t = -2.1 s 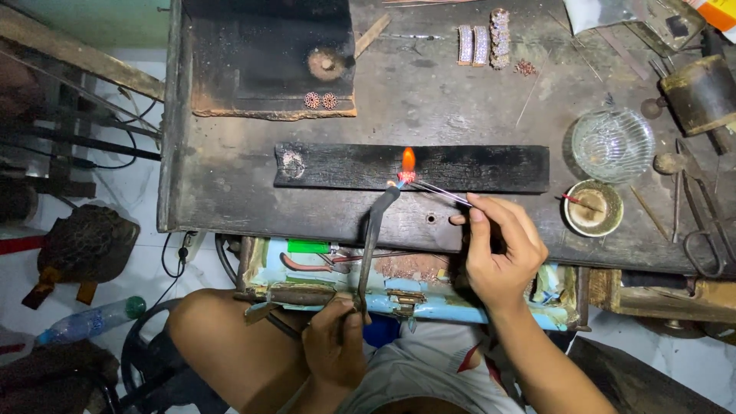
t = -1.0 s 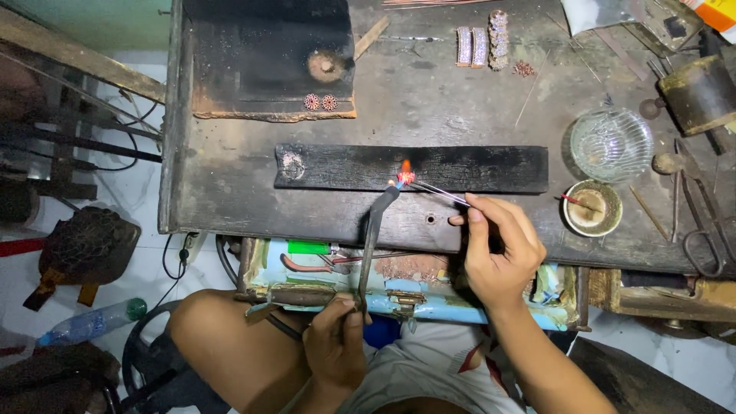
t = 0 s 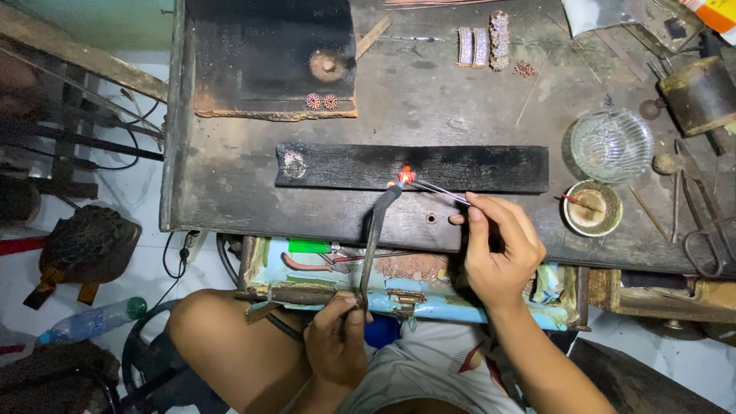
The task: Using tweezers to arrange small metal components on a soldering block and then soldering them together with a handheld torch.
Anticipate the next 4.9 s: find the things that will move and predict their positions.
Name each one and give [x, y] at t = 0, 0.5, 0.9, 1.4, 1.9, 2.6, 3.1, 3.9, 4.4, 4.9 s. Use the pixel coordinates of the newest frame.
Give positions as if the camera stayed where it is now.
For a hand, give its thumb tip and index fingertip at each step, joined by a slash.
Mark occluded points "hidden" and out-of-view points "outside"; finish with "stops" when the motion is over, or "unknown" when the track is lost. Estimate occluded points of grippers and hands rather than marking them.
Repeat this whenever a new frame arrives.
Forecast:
handheld gas torch: [370, 250] [367, 249] [369, 248] [370, 248] [367, 249] [367, 248] [201, 264] [30, 127] [138, 73] hidden
thin metal tweezers: [450, 195] [450, 195] [450, 195] [449, 194] [450, 195] [457, 198] [416, 222] [427, 233] [421, 228] [441, 227]
left hand: [355, 315]/[349, 300] [352, 318]/[346, 303] [354, 317]/[350, 301] [354, 315]/[349, 301] [353, 315]/[347, 299] [354, 315]/[348, 298] [225, 312]/[211, 299] [37, 143]/[47, 151] [148, 121]/[145, 119] [166, 116]/[161, 108]
right hand: [478, 206]/[469, 199] [480, 206]/[472, 199] [479, 206]/[471, 200] [479, 205]/[471, 198] [479, 206]/[472, 198] [484, 210]/[476, 202] [442, 227]/[441, 230] [469, 237]/[462, 242] [453, 238]/[448, 255] [473, 237]/[467, 258]

